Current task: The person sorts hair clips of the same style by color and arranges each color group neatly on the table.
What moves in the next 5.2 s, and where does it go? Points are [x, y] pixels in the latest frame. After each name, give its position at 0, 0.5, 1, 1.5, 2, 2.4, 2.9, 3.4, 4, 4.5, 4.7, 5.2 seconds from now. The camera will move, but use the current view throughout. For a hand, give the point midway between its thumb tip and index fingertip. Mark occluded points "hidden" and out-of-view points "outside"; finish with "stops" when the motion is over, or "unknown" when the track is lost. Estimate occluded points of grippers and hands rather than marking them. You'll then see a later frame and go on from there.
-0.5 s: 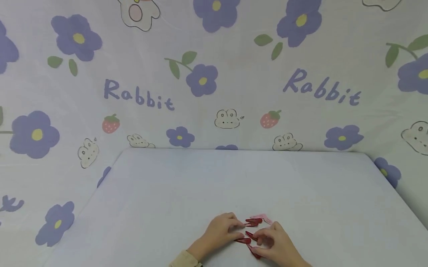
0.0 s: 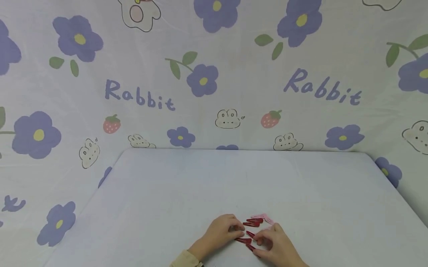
red snap hair clip: [244, 240] [244, 240] [246, 234] [244, 233] [239, 230] [236, 226] [216, 204] [183, 186] [169, 176] [165, 172] stops
left hand: [245, 223] [246, 224] [248, 225] [245, 225] [242, 220] [239, 217] [220, 196] [191, 179] [179, 170] [172, 168] stops

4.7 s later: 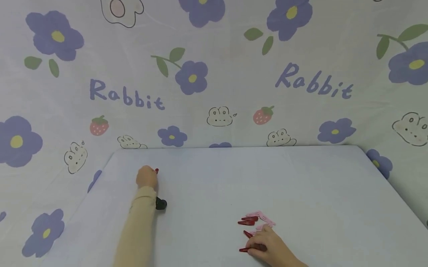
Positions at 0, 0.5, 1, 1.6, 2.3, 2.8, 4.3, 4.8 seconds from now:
red snap hair clip: [245, 250] [245, 248] [245, 248] [250, 243] [249, 240] [250, 228] [215, 185] [203, 175]
right hand: [247, 239] [247, 239] [247, 239] [249, 234] [247, 227] [251, 221] [217, 180] [208, 171]

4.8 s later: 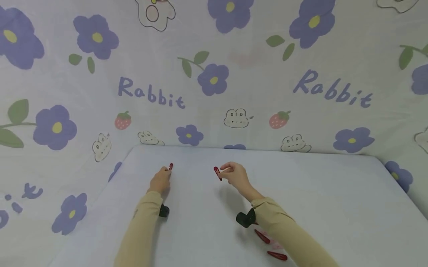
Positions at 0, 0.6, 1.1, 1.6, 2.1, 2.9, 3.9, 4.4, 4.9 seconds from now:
red snap hair clip: [218, 174] [210, 170] [203, 166] [190, 169] [187, 171] [178, 170] stops
right hand: [223, 169] [215, 167] [208, 163] [194, 165] [192, 167] [186, 166] [188, 165] [199, 163] [206, 159]

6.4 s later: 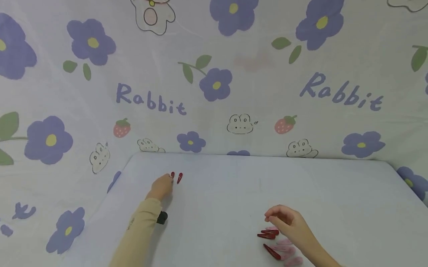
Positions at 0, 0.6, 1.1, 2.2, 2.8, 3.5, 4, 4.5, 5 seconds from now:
pink snap hair clip: [285, 243] hidden hidden hidden hidden [277, 243] [277, 241] [277, 242] [277, 238]
right hand: [265, 209] [270, 231] [270, 236] [270, 237] [273, 238] [271, 237] [269, 233] stops

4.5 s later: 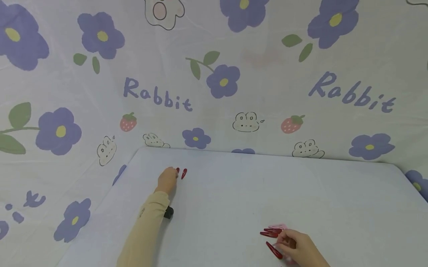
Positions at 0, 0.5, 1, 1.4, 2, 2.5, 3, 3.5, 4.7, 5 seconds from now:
red snap hair clip: [269, 234] [269, 234] [269, 234] [269, 234] [269, 234] [269, 234] [269, 234] [269, 234] [266, 234] [260, 223]
pink snap hair clip: [280, 241] [280, 237] [278, 230] [269, 218] [265, 208] [243, 213] [221, 202] [236, 220] [256, 245] [256, 245]
right hand: [275, 234] [275, 231] [273, 222] [268, 211] [264, 204] [244, 208] [224, 199] [238, 214] [269, 224] [261, 213]

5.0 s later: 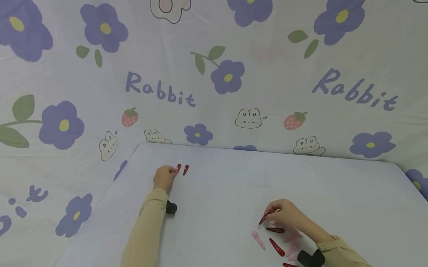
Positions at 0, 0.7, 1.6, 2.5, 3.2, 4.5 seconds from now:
red snap hair clip: [263, 219] [237, 191] [210, 178] [194, 170] stops
right hand: [264, 209] [238, 185] [216, 173] [200, 166] [201, 165] [211, 170]

